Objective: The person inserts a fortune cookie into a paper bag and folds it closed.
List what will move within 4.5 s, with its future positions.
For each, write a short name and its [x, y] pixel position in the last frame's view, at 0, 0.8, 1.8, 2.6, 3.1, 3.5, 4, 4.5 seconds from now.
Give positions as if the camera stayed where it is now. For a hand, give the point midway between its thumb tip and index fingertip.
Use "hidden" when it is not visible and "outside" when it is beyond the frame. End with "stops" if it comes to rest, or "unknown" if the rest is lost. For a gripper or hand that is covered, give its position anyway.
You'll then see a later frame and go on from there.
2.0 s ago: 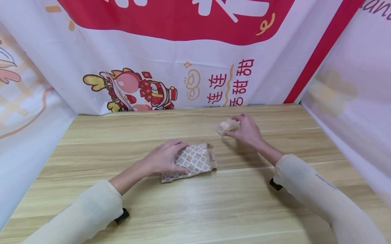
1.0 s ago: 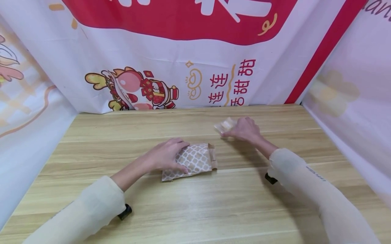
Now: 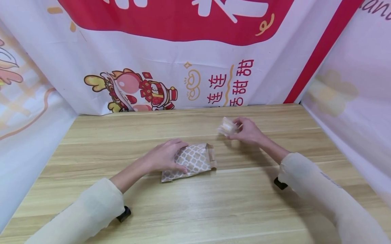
fortune cookie in clear wrapper: [228, 127] [229, 127] [222, 144] [219, 154] [213, 151] [212, 155] stops
right hand: [227, 131] [229, 130] [224, 144] [219, 152] [213, 150] [207, 154] [210, 151] [211, 153]

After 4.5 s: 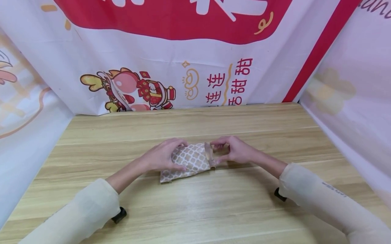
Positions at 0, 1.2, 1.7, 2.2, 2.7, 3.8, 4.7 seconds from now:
patterned beige paper bag: [187, 161] [186, 161] [186, 161] [186, 160] [185, 161] [182, 168] [187, 164]
left hand: [184, 157] [185, 160] [185, 159] [185, 159] [184, 158] [178, 146] [182, 143]
right hand: [210, 153] [204, 158] [202, 155] [201, 155] [201, 154] [205, 152] [200, 147]

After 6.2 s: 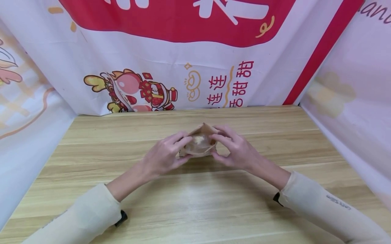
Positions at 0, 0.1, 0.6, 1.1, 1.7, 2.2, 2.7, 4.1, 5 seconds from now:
patterned beige paper bag: [199, 144] [199, 144] [199, 144] [199, 144] [198, 142] [198, 142] [198, 143] [200, 150] [200, 152]
left hand: [190, 148] [191, 149] [191, 150] [191, 149] [191, 129] [191, 127] [192, 128] [194, 146] [192, 158]
right hand: [208, 145] [208, 145] [205, 145] [204, 145] [204, 130] [203, 127] [202, 127] [206, 149] [206, 156]

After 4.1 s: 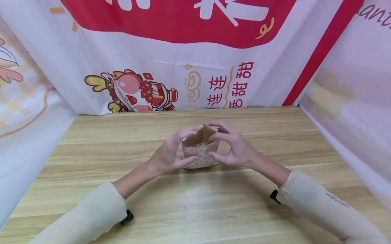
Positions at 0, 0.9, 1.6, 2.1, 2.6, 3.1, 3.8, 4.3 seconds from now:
left hand: [194, 145] [193, 158] [193, 158] [198, 152] [194, 134] [194, 136] [192, 136] [189, 135]
right hand: [206, 149] [205, 156] [205, 157] [202, 153] [203, 131] [205, 130] [207, 130] [208, 134]

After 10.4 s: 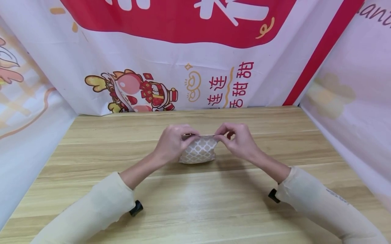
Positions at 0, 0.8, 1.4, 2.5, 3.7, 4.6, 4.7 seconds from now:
left hand: [196, 137] [206, 135] [200, 136] [184, 135] [202, 136] [183, 136] [181, 137]

